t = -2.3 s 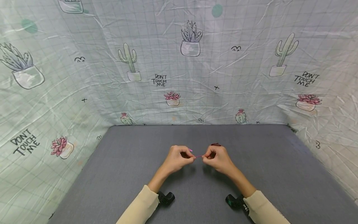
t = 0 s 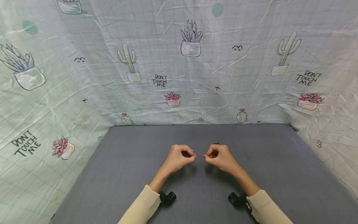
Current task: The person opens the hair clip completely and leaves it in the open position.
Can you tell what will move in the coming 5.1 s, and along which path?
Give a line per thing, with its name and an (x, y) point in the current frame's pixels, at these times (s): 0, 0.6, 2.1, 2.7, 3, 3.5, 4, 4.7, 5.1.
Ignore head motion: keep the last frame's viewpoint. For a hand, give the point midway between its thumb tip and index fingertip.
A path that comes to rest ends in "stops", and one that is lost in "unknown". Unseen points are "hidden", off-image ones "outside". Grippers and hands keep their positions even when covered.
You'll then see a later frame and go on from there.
purple snap hair clip: (200, 155) (208, 149) (218, 149) stops
left hand: (195, 158) (203, 153) (214, 150) (214, 150) (213, 150) (213, 150) (206, 146) (187, 146) (175, 150)
right hand: (205, 159) (213, 152) (223, 151) (223, 152) (222, 152) (222, 151) (214, 148) (198, 150) (189, 153)

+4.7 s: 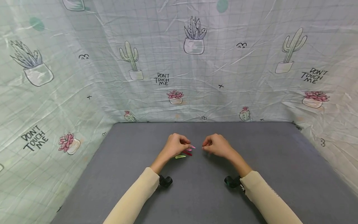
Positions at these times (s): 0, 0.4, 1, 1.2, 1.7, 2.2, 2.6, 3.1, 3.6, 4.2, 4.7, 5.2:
lime green snap hair clip: (180, 157) (180, 157) (181, 157) (180, 156) (180, 157) (180, 158) (183, 157) (191, 153) (200, 152) (204, 154) stops
left hand: (190, 145) (178, 149) (175, 156) (175, 157) (176, 158) (176, 160) (178, 158) (187, 154) (196, 154) (198, 154) stops
right hand: (202, 149) (192, 152) (184, 155) (183, 155) (182, 156) (184, 158) (187, 157) (195, 154) (203, 154) (207, 156) stops

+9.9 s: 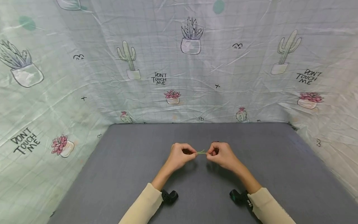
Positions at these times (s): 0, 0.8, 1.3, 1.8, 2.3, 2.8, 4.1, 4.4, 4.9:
lime green snap hair clip: (201, 152) (214, 144) (221, 146) (221, 152) stops
left hand: (197, 154) (208, 145) (215, 147) (217, 153) (217, 155) (216, 156) (199, 146) (187, 144) (176, 149)
right hand: (207, 157) (219, 148) (225, 150) (227, 155) (226, 157) (226, 157) (218, 150) (208, 149) (191, 153)

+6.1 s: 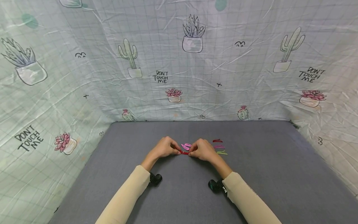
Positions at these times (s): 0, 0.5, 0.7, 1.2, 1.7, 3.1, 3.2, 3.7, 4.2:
red snap hair clip: (185, 153) (185, 152) (186, 152) (190, 151) (195, 152) (198, 153) stops
left hand: (179, 153) (180, 152) (180, 151) (185, 152) (189, 154) (193, 155) stops
right hand: (188, 155) (188, 153) (190, 152) (194, 152) (198, 154) (202, 156) stops

